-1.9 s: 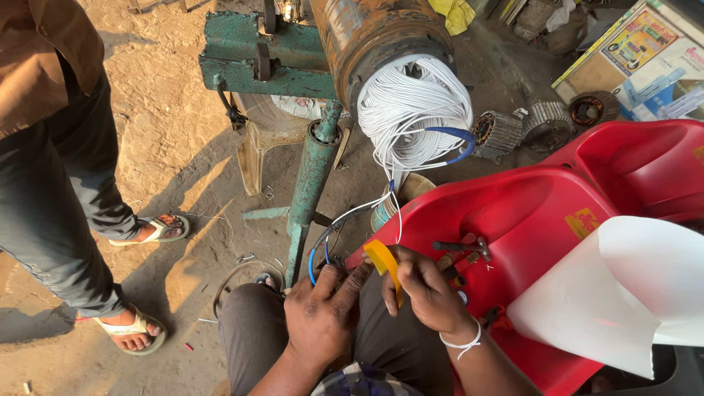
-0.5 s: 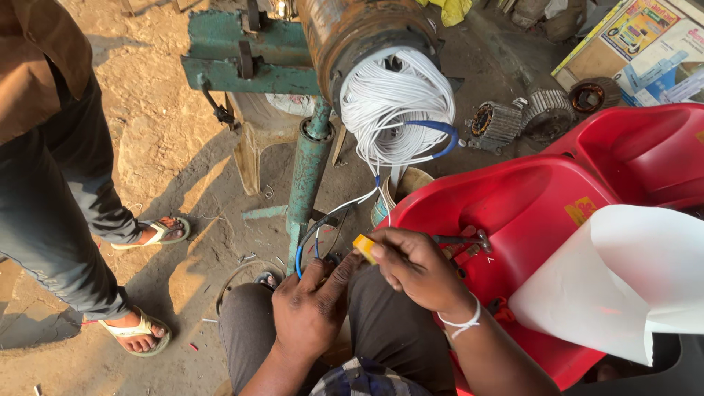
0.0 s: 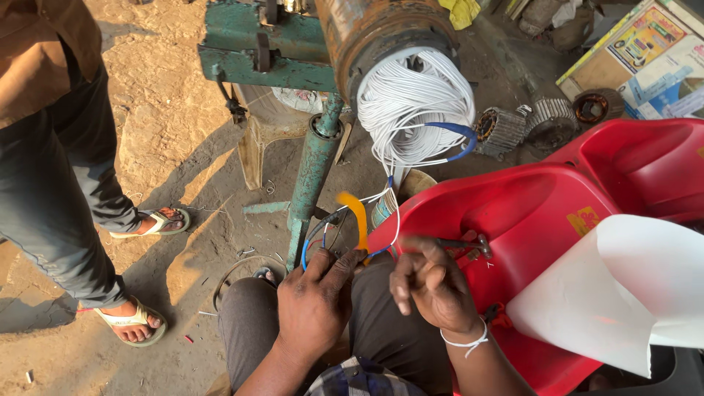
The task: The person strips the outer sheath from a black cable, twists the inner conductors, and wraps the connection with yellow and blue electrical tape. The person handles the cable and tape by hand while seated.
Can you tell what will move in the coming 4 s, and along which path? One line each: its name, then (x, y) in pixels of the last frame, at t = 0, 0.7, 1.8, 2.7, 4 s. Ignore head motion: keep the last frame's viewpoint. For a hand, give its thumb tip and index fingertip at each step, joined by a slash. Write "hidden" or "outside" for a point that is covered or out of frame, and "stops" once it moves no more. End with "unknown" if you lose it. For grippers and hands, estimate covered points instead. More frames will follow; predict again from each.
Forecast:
yellow tape strip: (359, 218) (385, 272) (382, 253) (367, 290) (326, 242)
left hand: (349, 277)/(360, 249) (344, 261)/(341, 247) (345, 260)/(349, 251) (346, 266)/(349, 245) (339, 267)/(346, 242)
right hand: (441, 275)/(400, 241) (389, 273)/(382, 274) (387, 258)/(380, 258) (376, 269)/(368, 273) (368, 258)/(355, 243)

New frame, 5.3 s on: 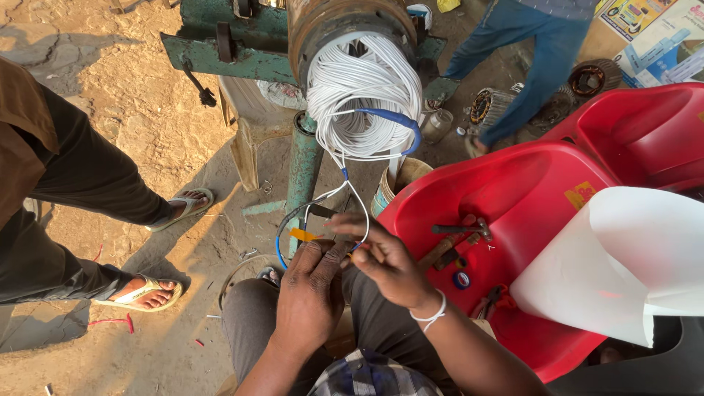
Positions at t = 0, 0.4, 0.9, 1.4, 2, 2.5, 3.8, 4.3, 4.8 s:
yellow tape strip: (308, 236) (382, 256) (284, 256) (371, 252) (380, 247) (345, 263) (268, 263) (352, 254) (285, 233)
left hand: (338, 271)/(348, 243) (336, 270)/(346, 249) (342, 265)/(348, 242) (333, 265)/(339, 249) (332, 269)/(336, 237) (339, 261)/(340, 240) (329, 267)/(336, 238) (331, 266)/(338, 238) (335, 253)/(334, 237)
right hand: (361, 261)/(344, 240) (394, 258)/(381, 259) (377, 241)/(363, 226) (387, 256)/(378, 254) (443, 276)/(391, 278) (370, 250)/(359, 225) (346, 248)/(331, 243) (347, 221)/(341, 234) (362, 230)/(345, 215)

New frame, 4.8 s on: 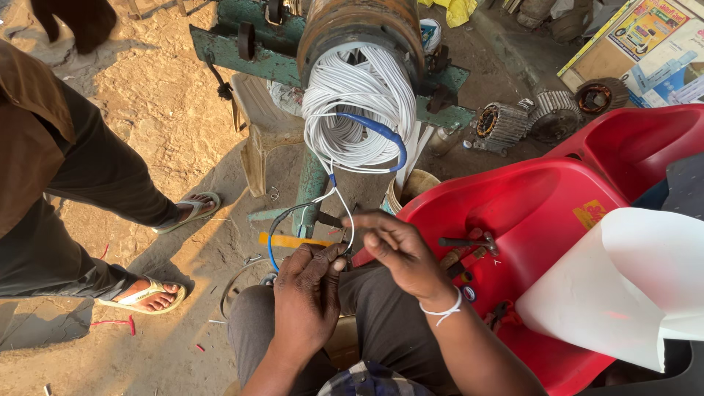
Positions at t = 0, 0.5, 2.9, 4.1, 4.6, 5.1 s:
yellow tape strip: (293, 241) (352, 264) hidden hidden hidden hidden
black cable with spliced wires: (327, 259) (328, 265) (303, 253) stops
yellow tape roll: (466, 276) (466, 276) (451, 285) (370, 314) stops
left hand: (342, 263)/(341, 246) (343, 265)/(345, 251) (277, 305)/(268, 290) (374, 332)/(373, 306) (374, 336)/(367, 318) (369, 331)/(365, 325)
right hand: (370, 241)/(353, 225) (358, 260)/(360, 250) (452, 287)/(456, 280) (379, 307)/(368, 308) (382, 309)/(373, 313) (374, 308)/(362, 309)

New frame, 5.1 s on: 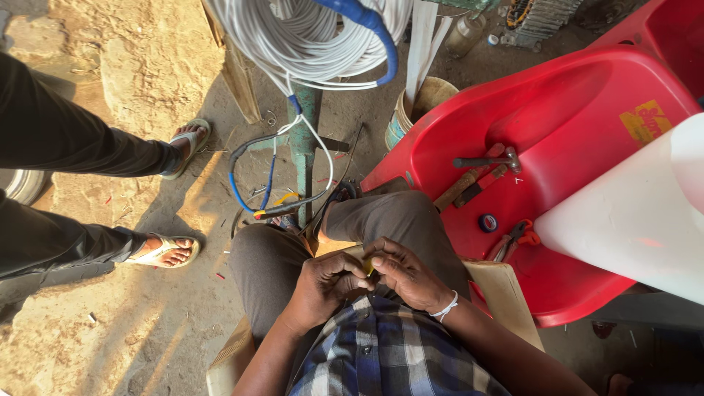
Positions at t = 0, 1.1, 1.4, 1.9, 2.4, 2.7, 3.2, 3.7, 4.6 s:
yellow tape roll: (370, 268) (395, 242) (365, 264) (318, 259) (310, 256) (302, 256) (329, 233) (326, 237) (360, 264)
orange-handled scissors: (523, 234) (523, 234) (523, 234) (523, 234) (523, 234) (511, 233) (524, 241) (543, 252) (374, 297)
red-handled pliers: (507, 242) (507, 242) (507, 242) (507, 242) (497, 226) (471, 221) stops
left hand: (366, 283)/(361, 278) (351, 260)/(343, 246) (361, 274)/(365, 246) (324, 275)/(327, 265) (316, 268)/(318, 256) (306, 270)/(308, 255) (334, 250)/(339, 240) (329, 254)/(336, 244) (348, 283)/(353, 283)
right hand: (372, 257)/(360, 258) (391, 237)/(387, 227) (370, 263)/(367, 249) (460, 214)/(459, 211) (475, 237)/(499, 218) (511, 235)/(513, 217) (516, 252)/(522, 255) (556, 273)/(546, 272) (418, 319)/(408, 315)

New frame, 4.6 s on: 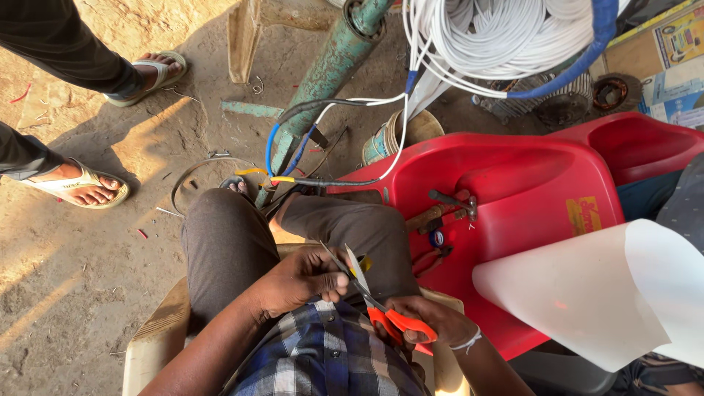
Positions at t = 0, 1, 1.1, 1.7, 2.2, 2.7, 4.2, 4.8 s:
yellow tape roll: (362, 265) (354, 256) (354, 260) (348, 278) hidden hidden hidden hidden
orange-handled scissors: (372, 301) (468, 296) (458, 294) (462, 281) stops
left hand: (346, 279)/(346, 281) (346, 273)/(345, 261) (348, 275)/(347, 265) (338, 294)/(344, 282) (335, 259)/(336, 251) (346, 257)/(346, 253) (349, 260)/(353, 259) (348, 261)/(351, 257)
right hand: (409, 334)/(386, 327) (458, 300)/(469, 297) (446, 299)/(456, 296) (413, 293)/(409, 258) (458, 242)/(457, 240) (483, 235)/(486, 232) (364, 264)/(368, 256) (361, 267)/(362, 258)

